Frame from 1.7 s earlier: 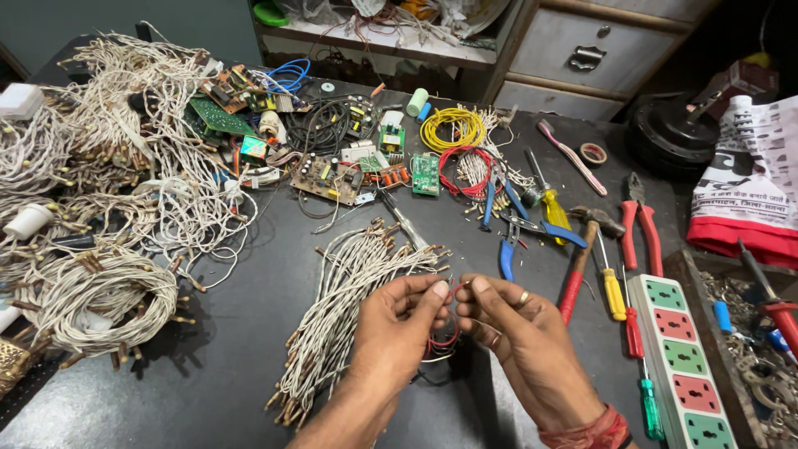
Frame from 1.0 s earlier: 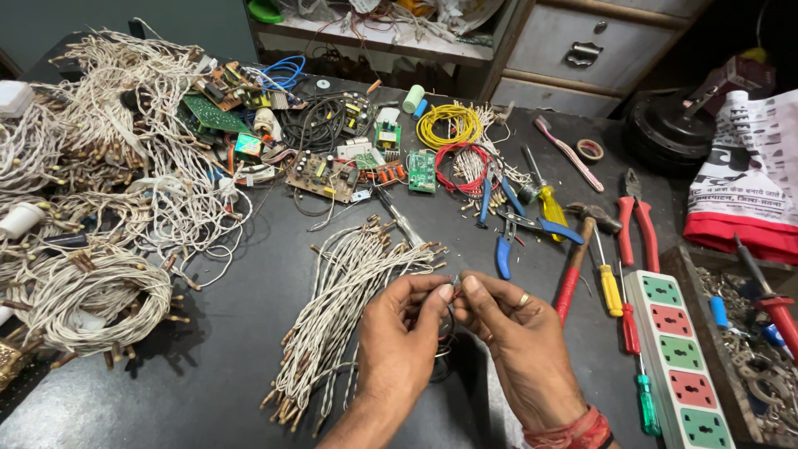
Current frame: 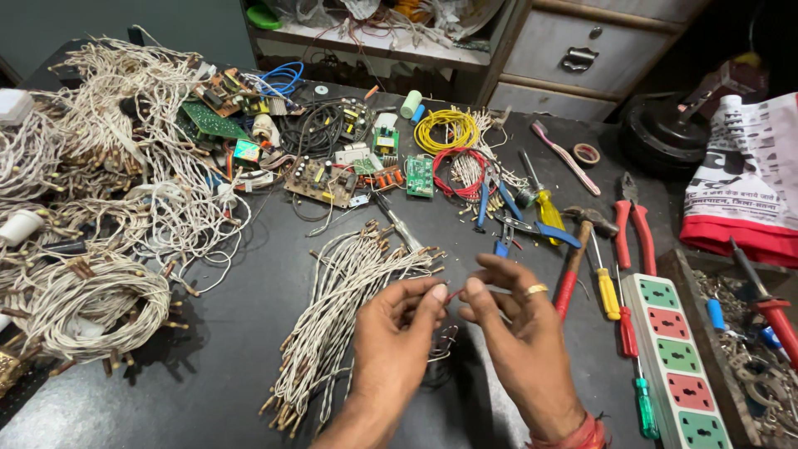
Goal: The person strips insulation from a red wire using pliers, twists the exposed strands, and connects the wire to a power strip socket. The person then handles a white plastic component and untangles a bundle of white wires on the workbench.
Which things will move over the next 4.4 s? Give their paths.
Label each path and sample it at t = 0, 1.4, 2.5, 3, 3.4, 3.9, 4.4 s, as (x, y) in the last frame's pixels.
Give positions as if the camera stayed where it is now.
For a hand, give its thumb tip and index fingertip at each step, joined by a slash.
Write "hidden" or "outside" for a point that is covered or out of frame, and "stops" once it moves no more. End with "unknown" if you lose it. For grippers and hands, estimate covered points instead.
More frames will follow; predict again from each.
thin red wire: (449, 302) (457, 355) (600, 336) (655, 337) (657, 353) (662, 337) (664, 340)
thin black wire: (441, 347) (438, 349) (596, 291) (643, 315) (659, 309) (646, 333) (644, 336)
left hand: (440, 294)/(442, 283) (430, 292)/(433, 294) (576, 297)/(578, 281) (623, 306)/(629, 303) (650, 291)/(648, 288) (638, 314)/(641, 309) (617, 320)/(625, 314)
right hand: (474, 296)/(481, 269) (458, 302)/(455, 294) (688, 353)/(692, 356) (682, 375)/(689, 370) (677, 381)/(678, 384) (679, 367)/(686, 368) (677, 366)/(685, 369)

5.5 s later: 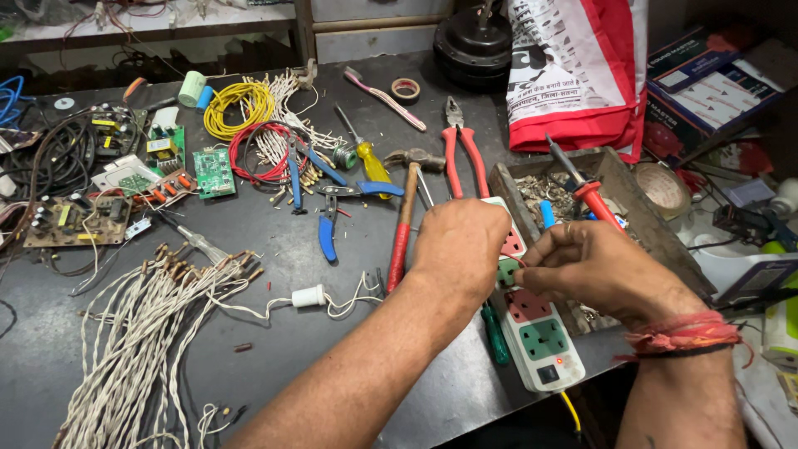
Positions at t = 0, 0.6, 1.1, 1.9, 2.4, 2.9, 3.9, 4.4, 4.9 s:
thin red wire: (512, 259) (511, 258) (513, 258) (408, 312) (447, 292) (511, 260) (513, 260) (511, 261) (473, 279)
left hand: (478, 251)/(484, 243) (484, 252)/(489, 239) (487, 255)/(492, 242) (512, 274)/(508, 247) (514, 250)/(510, 246) (485, 259)/(487, 241) (490, 262)/(492, 242) stops
right hand: (521, 277)/(527, 275) (521, 278)/(528, 274) (518, 271)/(528, 270) (532, 273)/(546, 267) (538, 279)/(545, 270) (515, 273)/(531, 270) stops

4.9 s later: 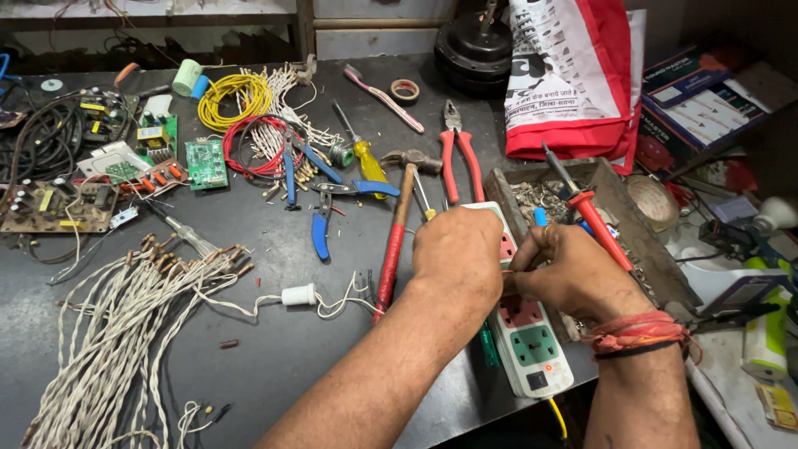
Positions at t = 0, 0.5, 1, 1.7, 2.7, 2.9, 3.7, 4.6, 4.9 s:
thin red wire: (468, 282) (433, 298) (401, 312) (405, 307) (321, 259) stops
white plastic cylindrical housing: (298, 296) (298, 296) (298, 296) (298, 296) (288, 300) (251, 326) (262, 322) (262, 296) (265, 294)
left hand: (479, 270)/(482, 251) (502, 284)/(498, 260) (496, 269)/(498, 260) (499, 259)/(499, 254) (289, 318)/(288, 290) (262, 340)/(260, 309) (261, 331)/(279, 301) (265, 310)/(271, 278) (263, 305)/(269, 278)
right hand: (503, 283)/(521, 282) (516, 286)/(521, 283) (520, 287)/(526, 281) (520, 280)/(529, 275) (359, 277)/(361, 257) (271, 333)/(261, 298) (306, 327)/(289, 298) (293, 286)/(290, 273) (302, 282)/(293, 277)

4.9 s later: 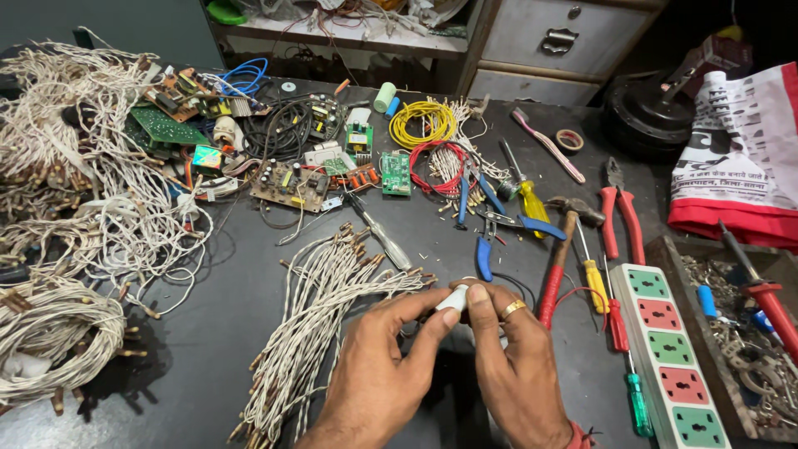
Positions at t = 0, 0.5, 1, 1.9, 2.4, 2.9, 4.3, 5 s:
white plastic cylindrical housing: (453, 301) (441, 301) (433, 290) (440, 299) (439, 299) (432, 296) (439, 304) (441, 299)
left hand: (450, 310)/(447, 286) (444, 311)/(443, 281) (426, 306)/(431, 268) (439, 316)/(435, 280) (444, 316)/(438, 282) (439, 309)/(437, 275) (448, 317)/(445, 289) (445, 314)/(443, 281)
right hand: (475, 298)/(456, 290) (480, 286)/(461, 285) (510, 282)/(498, 272) (486, 291)/(484, 273) (477, 296)/(483, 277) (476, 304)/(478, 282) (477, 298)/(469, 288) (474, 313)/(463, 295)

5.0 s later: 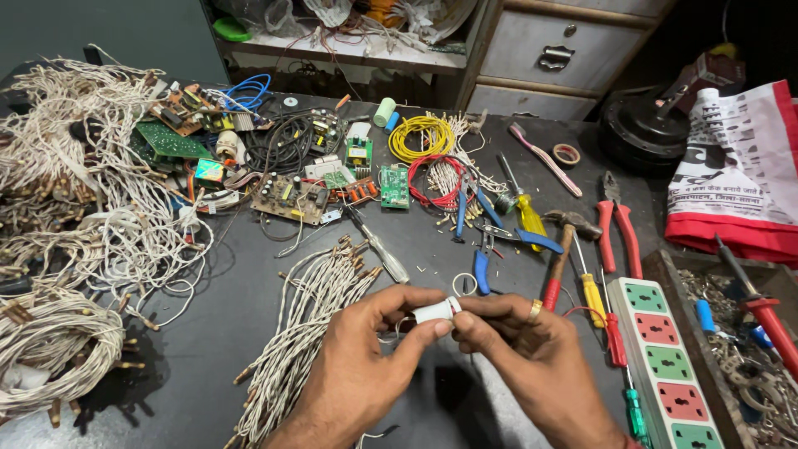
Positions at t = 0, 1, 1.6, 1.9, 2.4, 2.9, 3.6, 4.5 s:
white plastic cylindrical housing: (435, 313) (436, 299) (460, 304) (503, 281) (504, 248) stops
bundle of twisted white wires: (302, 324) (302, 324) (302, 324) (302, 324) (334, 304) (347, 307) (386, 320) (418, 313)
left hand: (441, 327)/(440, 294) (447, 310)/(440, 293) (434, 300)/(414, 282) (317, 252)/(300, 244) (353, 339)/(288, 297) (346, 346)/(324, 304) (323, 329)/(342, 270) (357, 348)/(343, 331)
right hand: (471, 326)/(460, 308) (440, 351)/(456, 284) (460, 332)/(466, 279) (486, 304)/(511, 264) (444, 335)/(461, 275) (441, 340)/(441, 314) (375, 388)/(365, 361) (436, 370)/(423, 352)

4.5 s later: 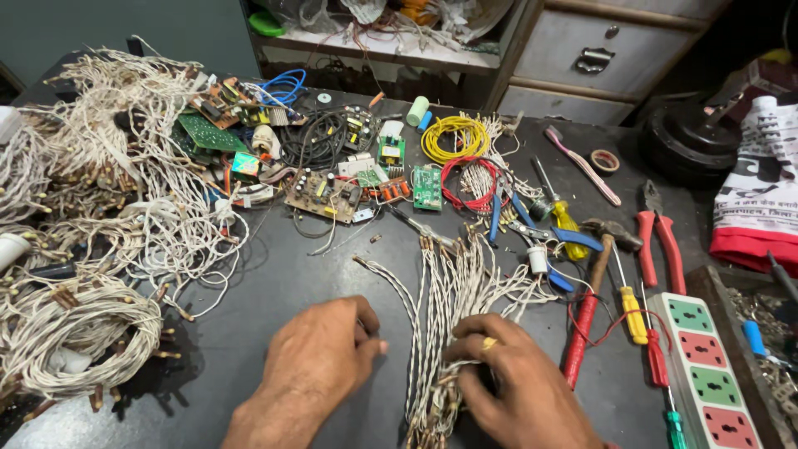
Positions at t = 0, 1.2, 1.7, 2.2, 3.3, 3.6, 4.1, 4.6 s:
bundle of twisted white wires: (449, 318) (473, 306) (468, 315) (469, 315) (473, 310) (474, 313) (481, 322) (487, 326)
left hand: (384, 349)/(370, 331) (389, 364)/(365, 333) (356, 364)/(351, 354) (399, 372)/(389, 359) (425, 378)/(417, 342) (368, 334)/(366, 305) (395, 350)/(390, 340) (326, 352)/(303, 341)
right hand: (464, 378)/(451, 358) (463, 366)/(460, 325) (438, 380)/(424, 357) (439, 380)/(425, 355) (437, 350)/(433, 334) (457, 378)/(442, 338) (468, 361)/(479, 318) (477, 354)/(494, 319)

